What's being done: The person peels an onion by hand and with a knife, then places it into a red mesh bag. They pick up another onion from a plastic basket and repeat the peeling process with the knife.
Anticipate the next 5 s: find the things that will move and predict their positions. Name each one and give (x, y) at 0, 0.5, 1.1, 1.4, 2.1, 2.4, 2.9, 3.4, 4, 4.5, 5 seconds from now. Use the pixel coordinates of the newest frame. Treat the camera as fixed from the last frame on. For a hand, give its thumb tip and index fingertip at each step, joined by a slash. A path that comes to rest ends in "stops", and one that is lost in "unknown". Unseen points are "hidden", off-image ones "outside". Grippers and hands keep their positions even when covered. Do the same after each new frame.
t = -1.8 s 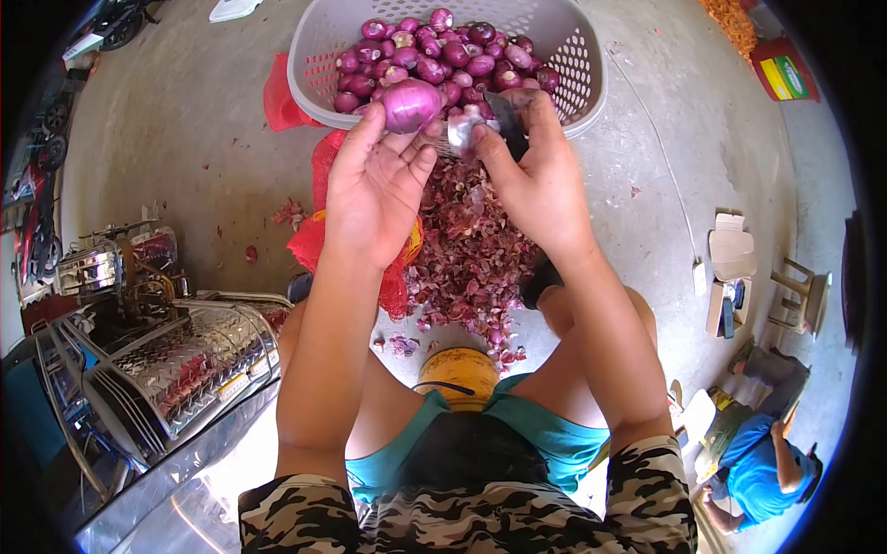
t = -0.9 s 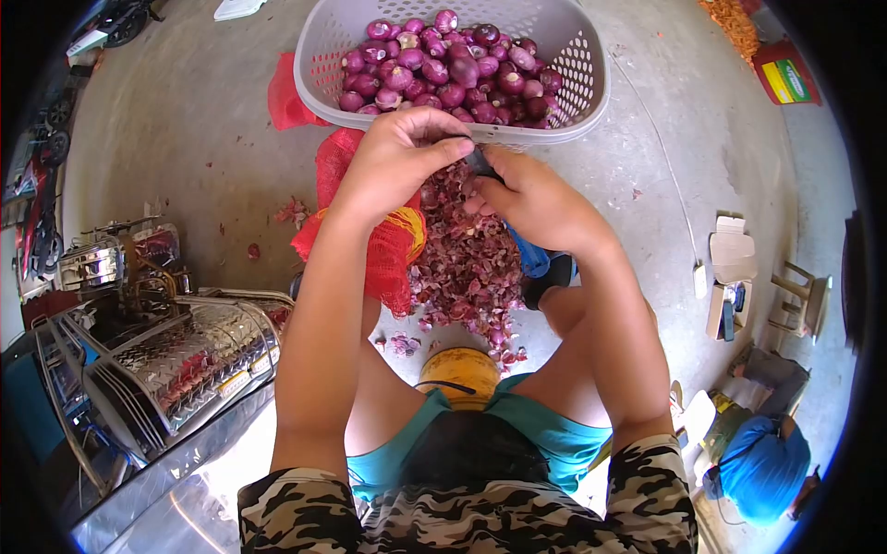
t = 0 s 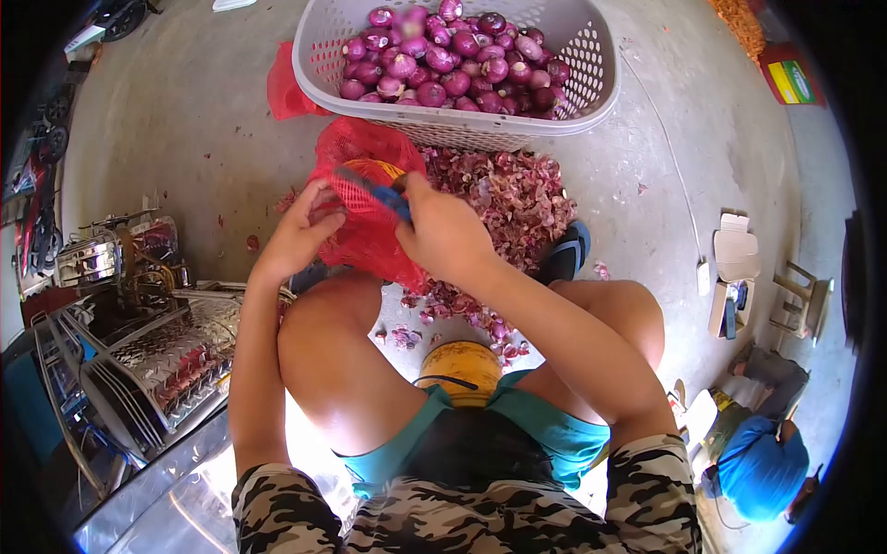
blue-handled knife: (387, 198) (394, 179) (385, 188) (385, 186) (383, 189) (385, 192) (381, 191) (452, 94) (539, 79) (521, 103) (505, 103)
red mesh bag with yellow band: (366, 208) (368, 170) (356, 174) (356, 172) (358, 170) (359, 174) (361, 172) (337, 202) stops
red onion with papery skin: hidden hidden hidden hidden hidden hidden hidden (390, 163) (454, 94) (472, 104) (457, 107)
left hand: (337, 217)/(343, 190) (404, 173)/(408, 158) (395, 174)/(399, 161) (390, 176)/(394, 163) (389, 179)/(393, 168) (390, 181)/(394, 171) (393, 193)/(397, 184) (421, 193)/(415, 168) (450, 104)/(461, 62) (449, 86)/(499, 68) (434, 81)/(486, 60)
right hand: (397, 229)/(413, 195) (403, 206)/(409, 182) (401, 214)/(402, 188) (401, 212)/(402, 184) (400, 213)/(397, 185) (399, 214)/(398, 188) (394, 214)/(399, 186) (453, 118)/(464, 122) (530, 91)/(524, 104) (485, 112)/(509, 138) (471, 113)/(495, 141)

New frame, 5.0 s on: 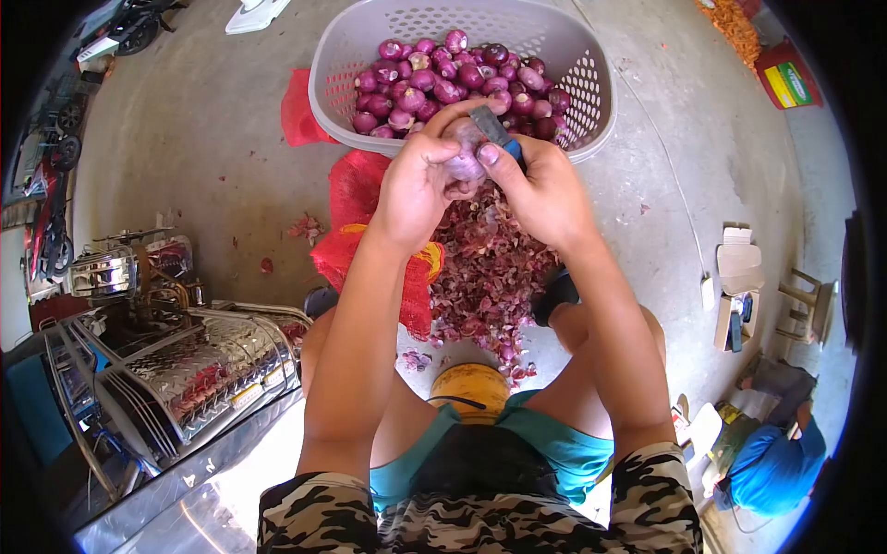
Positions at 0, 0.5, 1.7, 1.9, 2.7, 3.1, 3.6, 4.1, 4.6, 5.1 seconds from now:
blue-handled knife: (506, 144) (495, 143) (495, 164) (506, 160) (498, 150) (502, 145) (488, 147) (499, 133) (526, 134) (518, 153)
red onion with papery skin: (463, 151) (463, 147) (454, 125) (405, 103) (444, 128) (456, 132) (458, 133) (463, 132) (468, 127) (471, 115)
left hand: (443, 130)/(488, 105) (447, 136)/(485, 98) (444, 135)/(446, 83) (388, 98)/(399, 83) (395, 100)/(454, 102) (408, 113)/(462, 105) (410, 118)/(458, 112) (438, 114)/(467, 93) (448, 120)/(459, 92) (466, 128)/(441, 79)
right hand: (476, 156)/(498, 178) (474, 150)/(486, 186) (494, 132)/(487, 193) (502, 135)/(493, 188) (459, 162)/(509, 165) (461, 154)/(513, 162) (462, 151)/(496, 164) (480, 137)/(495, 155) (492, 131)/(516, 139) (512, 115)/(504, 172)

